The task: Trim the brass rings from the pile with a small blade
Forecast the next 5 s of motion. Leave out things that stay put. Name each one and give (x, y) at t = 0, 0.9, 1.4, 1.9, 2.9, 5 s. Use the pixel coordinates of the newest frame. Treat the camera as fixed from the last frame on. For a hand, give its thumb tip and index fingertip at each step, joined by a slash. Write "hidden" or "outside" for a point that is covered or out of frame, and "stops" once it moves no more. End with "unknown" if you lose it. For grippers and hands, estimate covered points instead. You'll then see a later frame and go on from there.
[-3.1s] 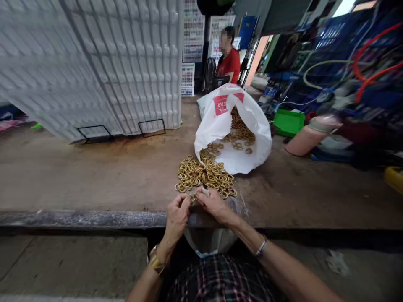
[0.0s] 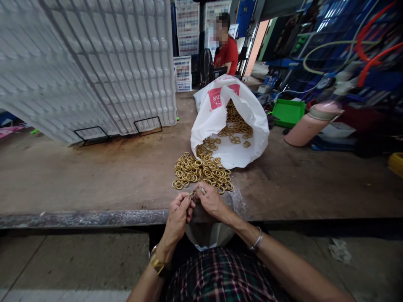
small blade: (201, 190) (198, 192) (197, 196) (196, 196) (197, 198) (199, 185)
handful of brass rings: (192, 196) (182, 210) (182, 207) (185, 199) (186, 203) hidden
left hand: (191, 195)/(192, 199) (182, 198)/(184, 204) (182, 198)/(181, 202) (185, 201)/(187, 205) (186, 201)/(185, 203) unknown
right hand: (197, 190)/(196, 195) (194, 192)/(195, 200) (188, 197)/(191, 202) (187, 197)/(190, 203) (195, 200)/(189, 201) (195, 190)/(190, 188)

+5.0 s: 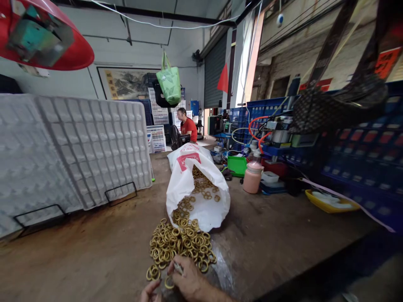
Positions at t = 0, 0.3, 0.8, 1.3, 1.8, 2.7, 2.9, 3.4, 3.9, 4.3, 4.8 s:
small blade: (178, 268) (178, 268) (178, 272) (182, 272) (183, 267) (180, 285) (179, 288) (169, 279) (155, 277) (155, 277) (139, 290)
handful of brass rings: hidden (167, 290) (171, 294) (172, 292) (175, 289) (170, 290) (170, 294) outside outside outside outside
brass ring: (153, 273) (153, 273) (153, 273) (153, 273) (153, 273) (153, 273) (153, 273) (153, 273) (153, 273) (147, 279) (150, 284)
right hand: (174, 277)/(169, 276) (171, 288)/(166, 278) (173, 279)/(177, 285) (176, 278)/(178, 281) (175, 275)/(177, 286) (180, 287)/(177, 293) (183, 292)/(177, 295) (178, 285)/(171, 281) (161, 279)/(157, 273) (160, 279)/(156, 271) (150, 281)/(147, 279)

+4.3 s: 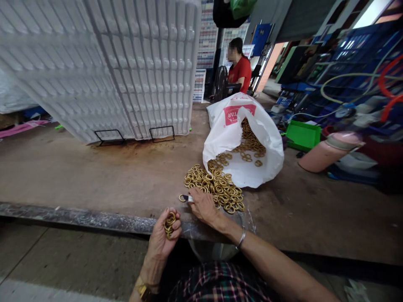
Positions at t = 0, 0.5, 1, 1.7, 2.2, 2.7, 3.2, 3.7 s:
small blade: (188, 199) (176, 201) (199, 202) (218, 212) (222, 218) (212, 228) (209, 228) (212, 218)
handful of brass rings: (169, 224) (164, 223) (180, 210) (203, 221) (212, 240) (211, 230) (209, 233) (209, 235)
brass ring: (183, 198) (186, 202) (189, 206) hidden hidden hidden hidden hidden
left hand: (170, 209)/(173, 212) (168, 209)/(167, 212) (186, 205)/(185, 204) (207, 219)/(206, 220) (216, 229)/(213, 236) (211, 228)/(210, 235) (210, 228)/(208, 237) (212, 236)/(211, 244)
right hand: (192, 201)/(189, 196) (185, 200)/(182, 198) (193, 200)/(193, 207) (210, 213)/(213, 224) (215, 219)/(215, 227) (215, 232)/(209, 228) (216, 231)/(209, 226) (218, 226)/(213, 220)

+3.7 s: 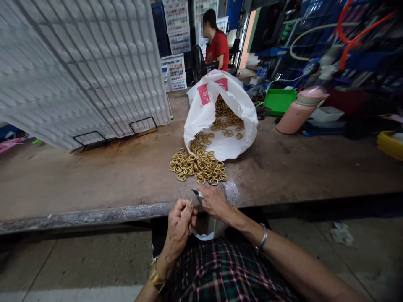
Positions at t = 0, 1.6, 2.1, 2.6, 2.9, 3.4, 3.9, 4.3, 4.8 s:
small blade: (198, 193) (201, 180) (204, 181) (203, 189) (203, 190) (201, 186) (202, 184) (197, 191) (198, 184)
brass ring: hidden (200, 184) (200, 184) (197, 189) (197, 190) (194, 189) (193, 189) stops
right hand: (203, 199)/(198, 195) (206, 182)/(201, 178) (208, 183)/(201, 178) (204, 188)/(199, 186) (202, 189)/(198, 187) (195, 184)/(198, 190) (196, 182)/(196, 189) (201, 193)/(195, 192) (200, 188)/(197, 188)

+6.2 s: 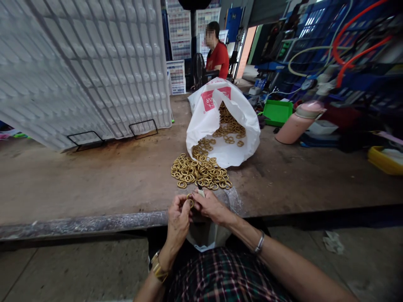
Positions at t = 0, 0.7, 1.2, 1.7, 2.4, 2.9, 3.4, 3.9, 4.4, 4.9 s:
small blade: (201, 192) (199, 198) (199, 195) (200, 196) (195, 205) (184, 191) (190, 189) (202, 189) (204, 186) (201, 196)
brass ring: (190, 201) (190, 204) (191, 206) (190, 207) (189, 208) (184, 217) (175, 212) hidden hidden hidden
brass ring: hidden hidden hidden hidden hidden hidden (186, 190) (192, 193) stops
left hand: (191, 199)/(191, 200) (189, 201)/(189, 204) (192, 202)/(192, 209) (189, 205)/(189, 210) (189, 204)/(190, 211) (182, 208)/(185, 212) (173, 199)/(177, 205) (189, 191)/(191, 194) (195, 193)/(194, 197) (193, 194)/(193, 198)
right hand: (191, 193)/(196, 202) (192, 198)/(192, 203) (191, 197)/(193, 202) (193, 197)/(193, 203) (198, 207)/(193, 205) (188, 192)/(184, 188) (192, 191)/(187, 190) (194, 189)/(195, 193) (197, 187)/(201, 193) (200, 196)/(197, 199)

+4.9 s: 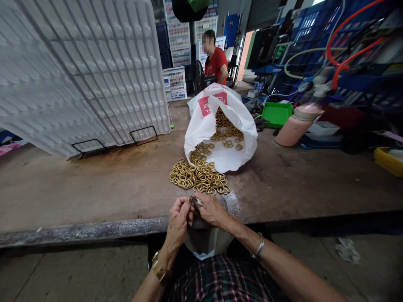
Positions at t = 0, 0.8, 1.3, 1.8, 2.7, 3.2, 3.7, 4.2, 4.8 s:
small blade: (198, 201) (196, 194) (195, 196) (194, 196) (193, 194) (194, 194) (194, 197) (190, 208) (192, 192)
brass ring: (191, 200) (187, 203) (185, 204) (184, 207) (184, 206) (182, 205) (183, 208) (183, 208) (179, 210)
left hand: (189, 200)/(190, 204) (185, 204)/(187, 210) (183, 203)/(180, 206) (182, 203)/(181, 208) (183, 202)/(180, 208) (181, 204)/(182, 205) (183, 207)/(183, 208) (183, 206)/(181, 209) (180, 208)/(181, 211)
right hand: (197, 202)/(194, 205) (195, 197)/(194, 200) (188, 200)/(188, 205) (186, 198)/(185, 202) (188, 196)/(183, 199) (184, 199)/(183, 203) (184, 199)/(182, 207) (192, 209)/(187, 210) (197, 195)/(192, 190)

